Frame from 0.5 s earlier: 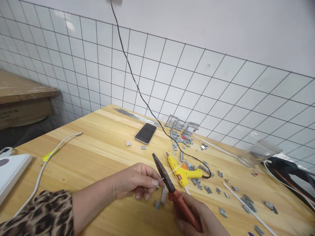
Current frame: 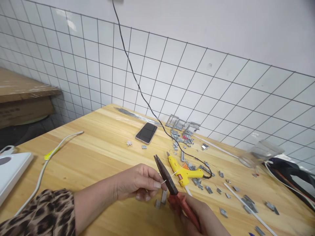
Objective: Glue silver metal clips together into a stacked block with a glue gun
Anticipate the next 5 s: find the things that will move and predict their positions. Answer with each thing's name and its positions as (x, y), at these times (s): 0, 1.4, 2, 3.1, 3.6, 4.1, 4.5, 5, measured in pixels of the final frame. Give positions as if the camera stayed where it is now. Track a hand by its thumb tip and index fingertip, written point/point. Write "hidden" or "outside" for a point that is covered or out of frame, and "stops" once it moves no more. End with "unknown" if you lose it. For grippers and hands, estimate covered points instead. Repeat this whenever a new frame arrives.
thin white stick: (164, 181) (157, 187) (156, 187) (155, 188) (156, 186) (157, 186) (162, 181) (178, 167)
left hand: (162, 186)/(165, 189) (163, 187)/(162, 191) (163, 187)/(162, 191) (164, 187)/(160, 191) (165, 185)/(159, 190) (165, 185)/(161, 190) (168, 188)/(162, 198) (170, 187)/(166, 201)
right hand: (175, 214)/(170, 210) (172, 196)/(165, 208) (171, 195)/(166, 210) (177, 231)/(172, 220) (175, 219)/(166, 197) (173, 211)/(173, 214) (173, 207)/(176, 212) (171, 200)/(171, 203)

